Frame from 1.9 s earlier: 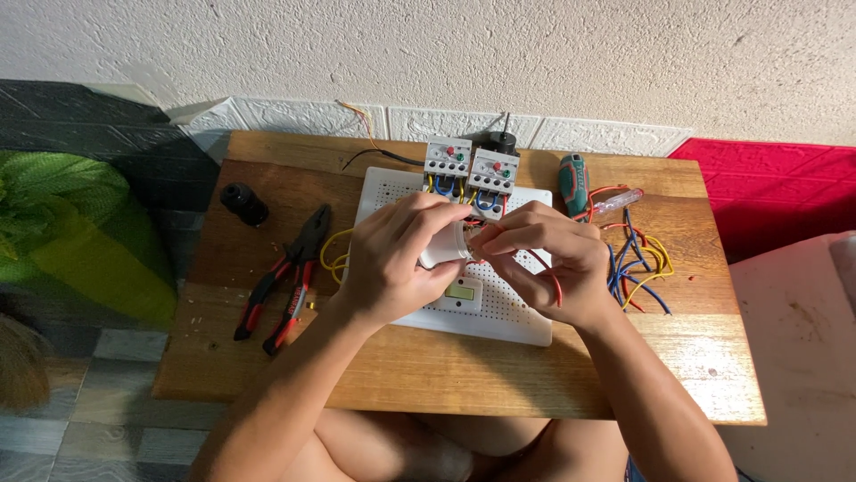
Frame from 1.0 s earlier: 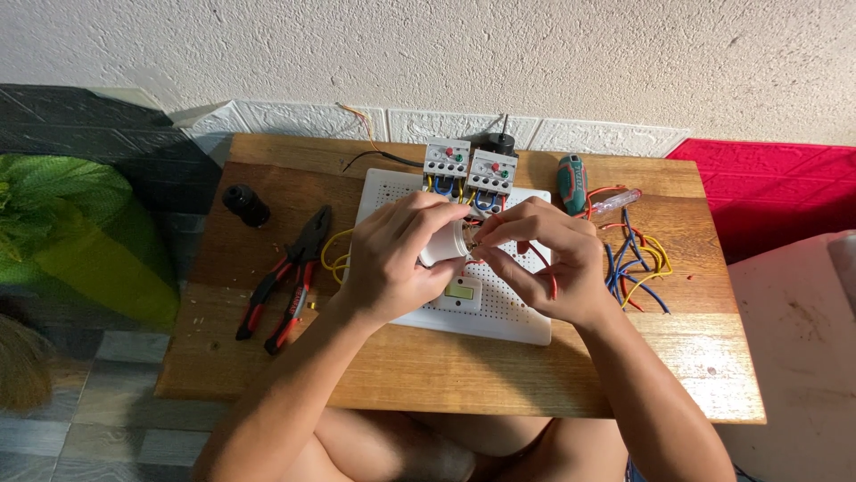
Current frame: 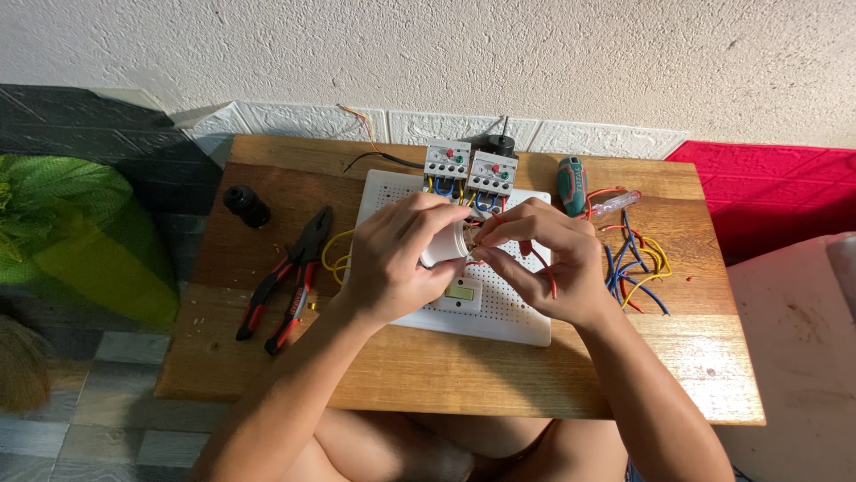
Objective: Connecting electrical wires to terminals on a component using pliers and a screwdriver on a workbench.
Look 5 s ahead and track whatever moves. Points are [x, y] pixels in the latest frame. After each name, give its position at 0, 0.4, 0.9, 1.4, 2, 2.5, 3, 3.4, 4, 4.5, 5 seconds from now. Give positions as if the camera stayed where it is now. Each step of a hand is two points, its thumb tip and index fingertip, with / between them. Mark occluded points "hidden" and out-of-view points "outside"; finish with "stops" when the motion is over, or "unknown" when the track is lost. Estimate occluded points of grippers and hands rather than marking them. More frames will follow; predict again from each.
short red wire: [542, 260] [543, 260] [545, 260] [546, 260] [517, 227] [536, 234] [537, 225] [537, 230] [538, 232] [537, 234] [530, 240]
left hand: [465, 240]/[468, 212] [469, 244]/[470, 212] [465, 242]/[469, 211] [469, 244]/[470, 212] [467, 233]/[456, 196] [471, 238]/[456, 199] [473, 246]/[464, 200] stops
right hand: [476, 250]/[482, 247] [472, 256]/[480, 245] [475, 254]/[479, 250] [477, 253]/[481, 250] [510, 225]/[495, 205] [500, 228]/[494, 219] [492, 224]/[497, 220] [483, 228]/[493, 228] [482, 233]/[491, 231] [478, 232]/[488, 234] [471, 237]/[478, 232]

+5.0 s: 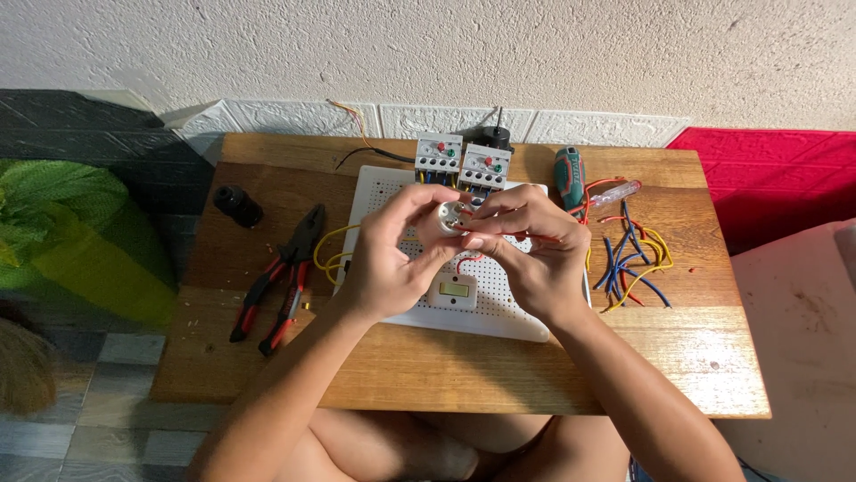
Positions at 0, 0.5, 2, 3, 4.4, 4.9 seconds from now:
white lamp socket: [445, 224] [437, 217] [441, 252] stops
short red wire: [522, 234] [489, 227] [473, 286] [471, 276] stops
teal-handled screwdriver: [574, 205] [574, 205] [599, 207] [666, 181] [627, 183] [627, 184]
left hand: [464, 242]/[457, 197] [448, 226]/[455, 184] [463, 271]/[473, 209] [462, 259]/[469, 213] [465, 258]/[477, 234] [466, 261]/[476, 238]
right hand: [461, 233]/[468, 227] [471, 227]/[467, 203] [614, 130]/[624, 106] [810, 156]/[838, 97] [758, 157]/[784, 107] [757, 155]/[779, 110]

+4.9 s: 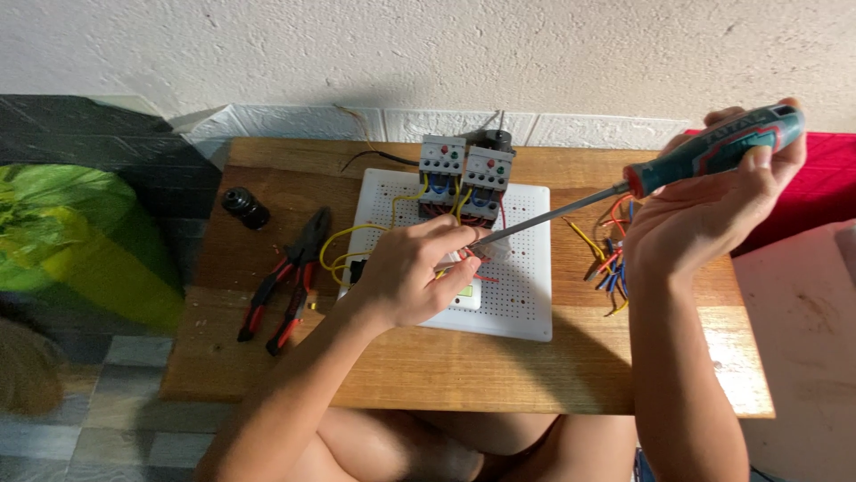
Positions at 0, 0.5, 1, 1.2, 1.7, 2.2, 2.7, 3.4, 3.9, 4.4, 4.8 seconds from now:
left hand: [474, 260]/[483, 238] [473, 258]/[482, 238] [472, 258]/[477, 232] [471, 256]/[476, 228] [471, 257]/[474, 230] [469, 256]/[473, 227] [469, 254]/[475, 223] stops
right hand: [760, 155]/[781, 111] [761, 151]/[787, 107] [779, 153]/[811, 92] [774, 135]/[813, 94] [777, 137]/[816, 92] [781, 137]/[818, 90] [780, 133]/[816, 88] [795, 138]/[812, 85] [785, 138]/[805, 87] [788, 131]/[818, 82] [784, 143]/[810, 73]

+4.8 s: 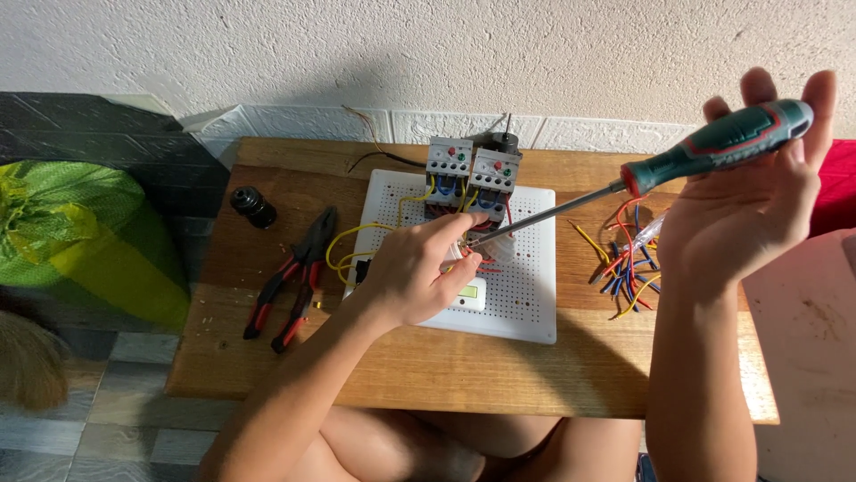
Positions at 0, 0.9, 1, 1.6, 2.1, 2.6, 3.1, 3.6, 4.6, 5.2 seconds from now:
right hand: [795, 148]/[821, 79] [786, 136]/[823, 88] [793, 139]/[823, 95] [800, 141]/[802, 105] [799, 138]/[812, 98] [801, 142]/[813, 100] [795, 153]/[796, 123] [789, 132]/[798, 112] [783, 130]/[793, 110] [790, 125]/[795, 117]

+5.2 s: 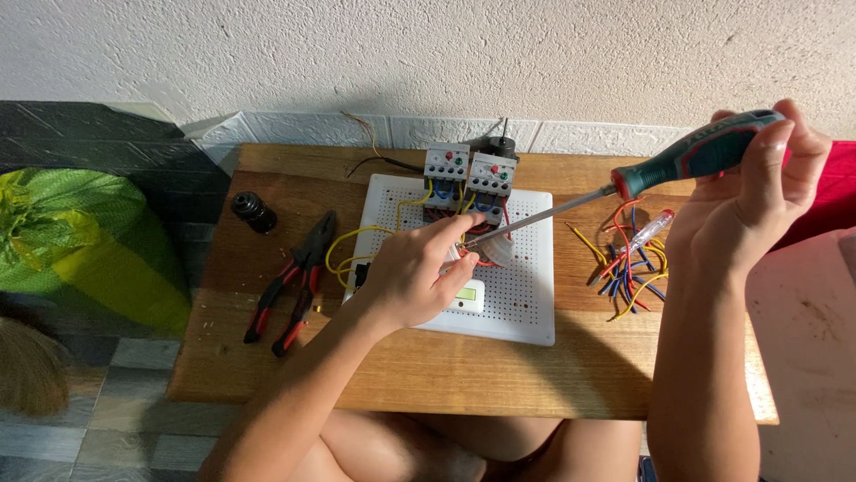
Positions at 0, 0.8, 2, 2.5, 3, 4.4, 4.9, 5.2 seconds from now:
teal-handled screwdriver: [621, 185] [621, 183] [623, 182] [622, 180] [622, 179] [625, 183] [624, 182] [733, 204]
left hand: [471, 257]/[479, 220] [471, 255]/[479, 221] [471, 256]/[464, 253] [473, 255]/[463, 255] [474, 255]/[474, 236] [476, 255]/[476, 234] stops
right hand: [779, 126]/[784, 118] [766, 126]/[782, 115] [785, 140]/[807, 77] [765, 126]/[778, 90] [774, 142]/[788, 83] [767, 127]/[771, 114] [768, 127]/[769, 111] outside/[833, 127]

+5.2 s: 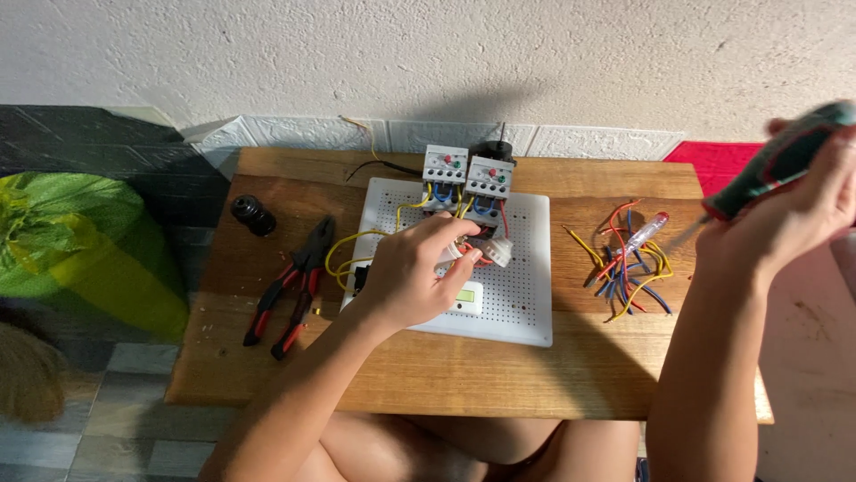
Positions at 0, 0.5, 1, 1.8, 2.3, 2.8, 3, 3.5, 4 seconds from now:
white lamp socket: [451, 252] [449, 251] [455, 258] [442, 245] [445, 265] [452, 277] [456, 279] stops
short red wire: [481, 260] [478, 257] [474, 260] [467, 245] [472, 251] [487, 262] stops
teal-handled screwdriver: [722, 205] [584, 249] [557, 276] stops
left hand: [474, 253]/[476, 234] [466, 260]/[476, 244] [466, 265]/[479, 259] [461, 243]/[468, 243] [467, 250]/[470, 253] [464, 254]/[472, 266] [467, 254]/[476, 261] stops
right hand: [846, 141]/[818, 129] [585, 158]/[581, 160] [566, 189]/[572, 189] [504, 264]/[504, 222] [510, 265]/[507, 223] stops

